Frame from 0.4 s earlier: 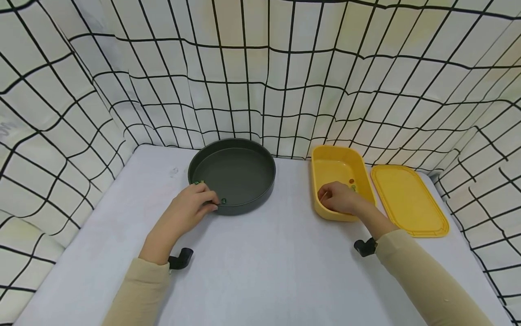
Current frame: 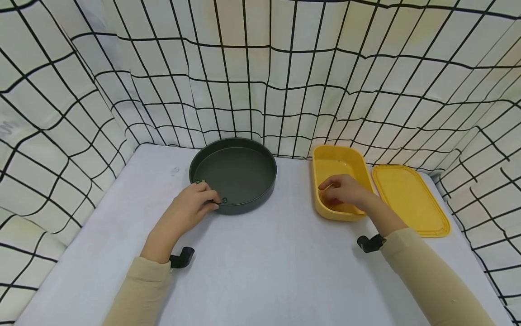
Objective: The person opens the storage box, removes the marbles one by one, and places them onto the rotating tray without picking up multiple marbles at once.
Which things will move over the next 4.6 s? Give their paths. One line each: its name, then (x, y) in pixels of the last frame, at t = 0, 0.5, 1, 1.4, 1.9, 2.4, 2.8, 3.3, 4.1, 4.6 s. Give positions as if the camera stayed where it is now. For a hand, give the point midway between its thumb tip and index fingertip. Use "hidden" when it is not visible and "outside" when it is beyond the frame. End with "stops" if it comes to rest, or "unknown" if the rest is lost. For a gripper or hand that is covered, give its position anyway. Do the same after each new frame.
yellow-green glass marble: hidden hidden (314, 184) (307, 182) (292, 180) (271, 184) (259, 187) (251, 185) hidden hidden
right hand: (311, 192) (312, 183) (305, 180) (296, 178) (281, 176) (262, 179) (249, 183) (241, 180) (224, 173) (220, 177)

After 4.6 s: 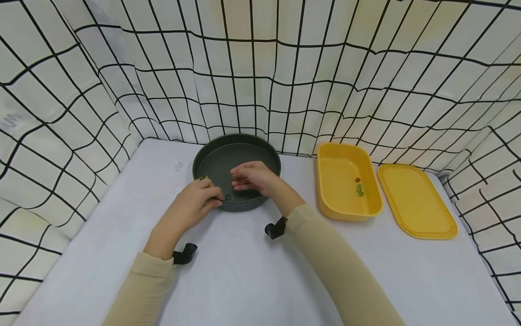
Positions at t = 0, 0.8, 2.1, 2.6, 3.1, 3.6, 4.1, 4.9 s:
right hand: (224, 173) (223, 173) (338, 180) (338, 189) (336, 191) (336, 191) (337, 190) (320, 170)

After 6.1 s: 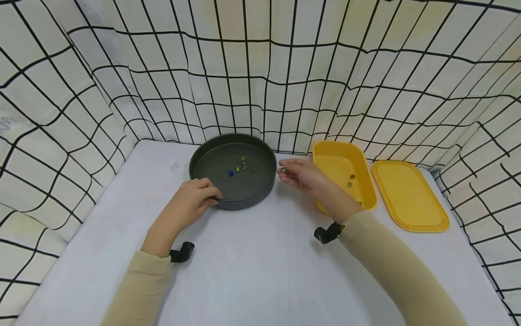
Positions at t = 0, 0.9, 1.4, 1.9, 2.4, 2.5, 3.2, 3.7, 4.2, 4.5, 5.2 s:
green glass marble: (282, 170) (261, 171) (248, 177) (243, 183) (236, 190) (236, 190) hidden hidden hidden hidden hidden
right hand: (271, 162) (250, 165) (236, 170) (232, 175) (231, 179) (231, 179) (244, 168) (282, 164) (311, 169) (324, 181) (337, 199)

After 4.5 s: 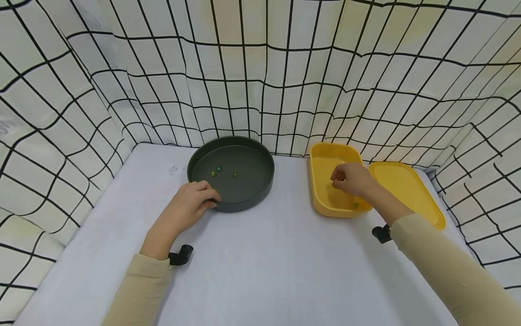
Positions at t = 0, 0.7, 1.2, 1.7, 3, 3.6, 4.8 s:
green glass marble: (355, 206) hidden hidden hidden (311, 186) (287, 186) (242, 185)
right hand: (321, 182) (335, 200) (331, 204) (323, 202) (299, 180) (274, 180) (231, 179)

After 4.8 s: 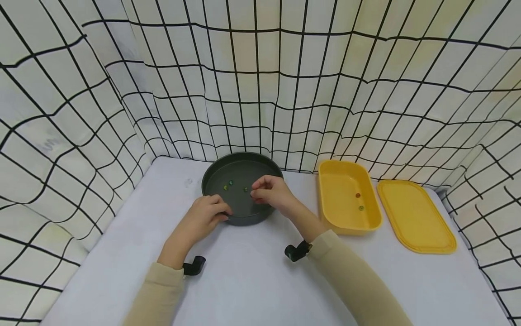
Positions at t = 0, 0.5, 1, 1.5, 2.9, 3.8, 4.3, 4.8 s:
right hand: (243, 191) (234, 202) (232, 209) (232, 210) (303, 187) (336, 209) stops

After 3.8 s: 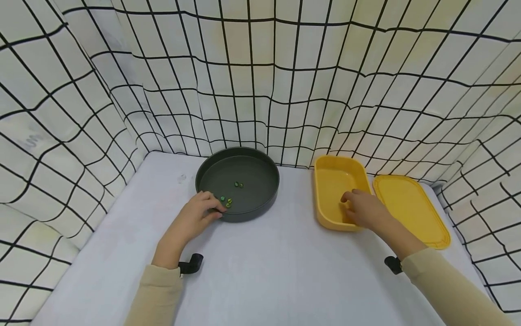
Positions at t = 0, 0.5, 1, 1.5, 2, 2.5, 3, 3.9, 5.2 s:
green glass marble: hidden hidden hidden hidden hidden hidden (318, 192) (278, 191) (237, 188)
right hand: (332, 206) (332, 206) (332, 208) (334, 219) (327, 214) (316, 194) (305, 184) (267, 184) (226, 182)

